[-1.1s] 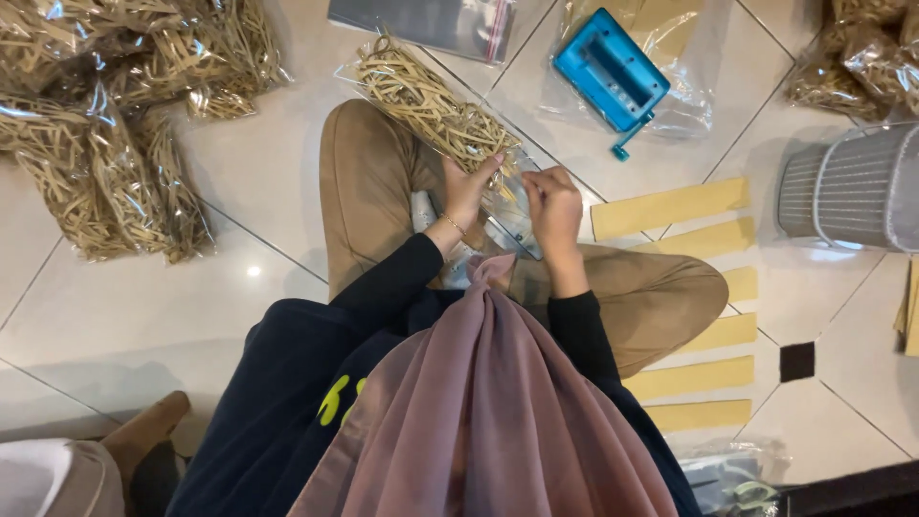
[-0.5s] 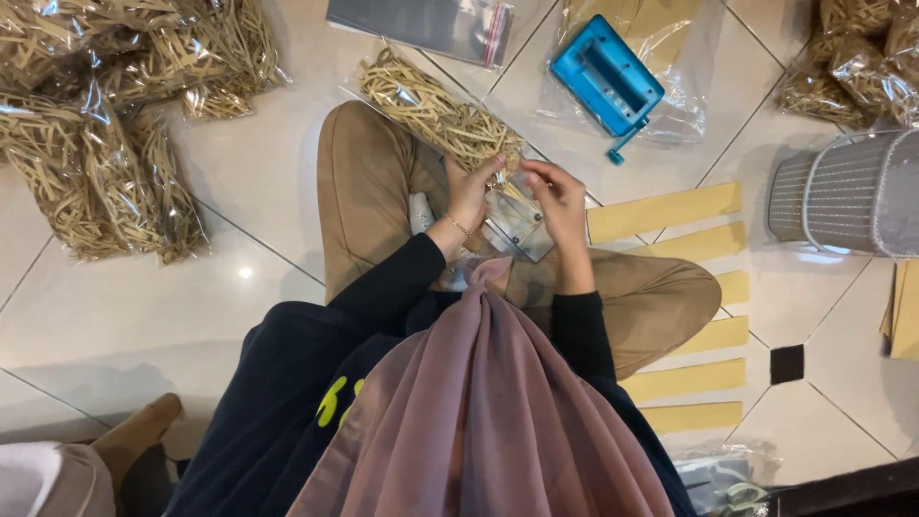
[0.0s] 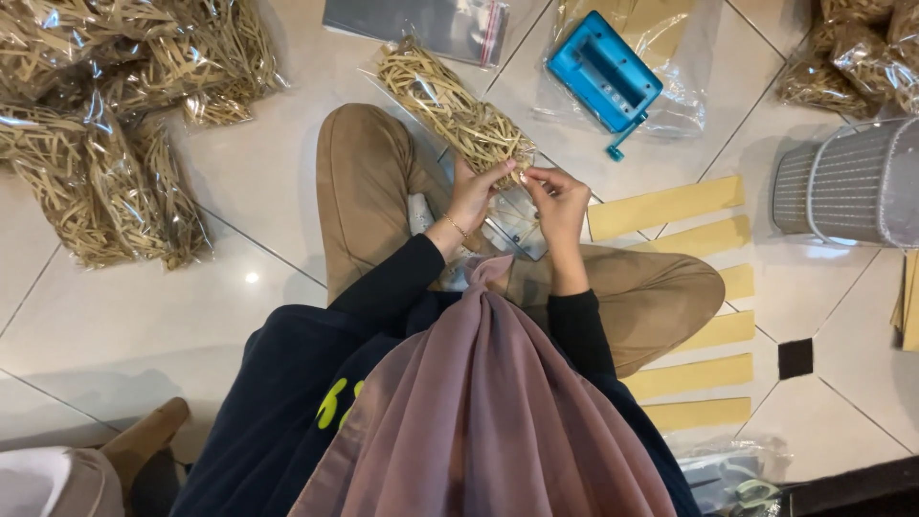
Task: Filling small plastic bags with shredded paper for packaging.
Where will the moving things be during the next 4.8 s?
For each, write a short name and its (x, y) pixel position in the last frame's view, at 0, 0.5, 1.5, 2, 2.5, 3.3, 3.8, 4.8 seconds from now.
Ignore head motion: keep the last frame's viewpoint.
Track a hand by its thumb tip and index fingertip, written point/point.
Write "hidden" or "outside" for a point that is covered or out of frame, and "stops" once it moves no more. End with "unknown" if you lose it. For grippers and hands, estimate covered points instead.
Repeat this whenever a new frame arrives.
clear plastic bag of shredded paper: (454, 112) (461, 112) (455, 108) (461, 118) (445, 136) (497, 207) (511, 210) (509, 216)
left hand: (513, 157)/(479, 130) (522, 165)/(490, 139) (521, 163)/(482, 121) (533, 181)/(492, 135) (476, 156)/(501, 140) (530, 207)/(534, 149) (541, 213)/(542, 163) (539, 222)/(540, 171)
right hand: (522, 178)/(526, 169) (528, 173)/(526, 167) (520, 190)/(528, 175) (526, 175)/(523, 171) (528, 166)/(518, 157) (542, 211)/(543, 189) (548, 176)/(572, 165) (526, 209)/(530, 175)

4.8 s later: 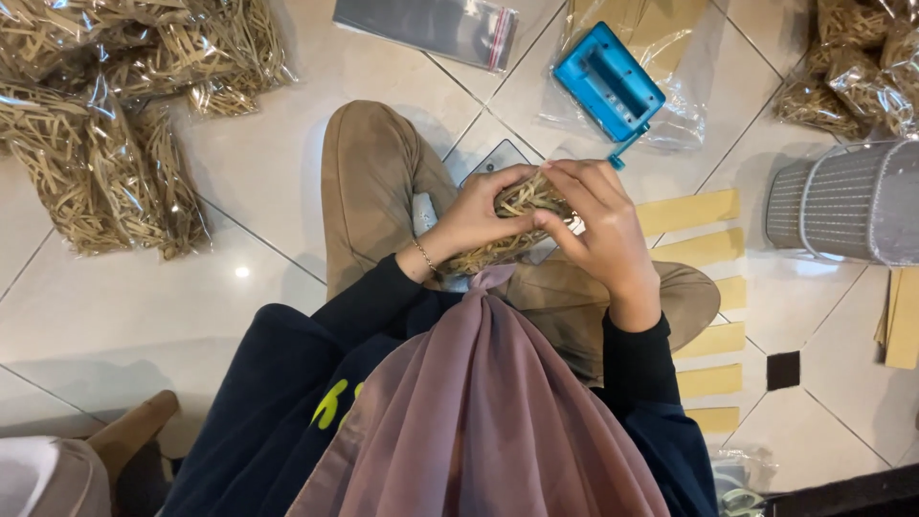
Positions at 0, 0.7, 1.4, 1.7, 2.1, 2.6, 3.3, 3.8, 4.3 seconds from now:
clear plastic bag of shredded paper: (517, 215) (508, 224) (441, 177) (422, 168) (456, 172) (463, 176) (403, 144) (450, 170) (475, 185)
clear plastic container: (505, 158) (505, 158) (505, 158) (525, 201) (718, 296) (694, 293) (535, 173) (539, 174) (543, 208)
left hand: (545, 223)/(548, 173) (543, 214)/(547, 176) (444, 138)/(432, 114) (414, 137)/(395, 111) (450, 145)/(428, 118) (457, 149)/(438, 120) (409, 156)/(366, 115) (458, 178)/(426, 141) (482, 178)/(463, 135)
right hand: (536, 208)/(540, 176) (550, 209)/(534, 200) (580, 173)/(588, 161) (584, 218)/(573, 201) (765, 384)/(775, 358) (750, 337)/(753, 323) (577, 184)/(570, 180) (512, 183)/(502, 178) (509, 227)/(500, 228)

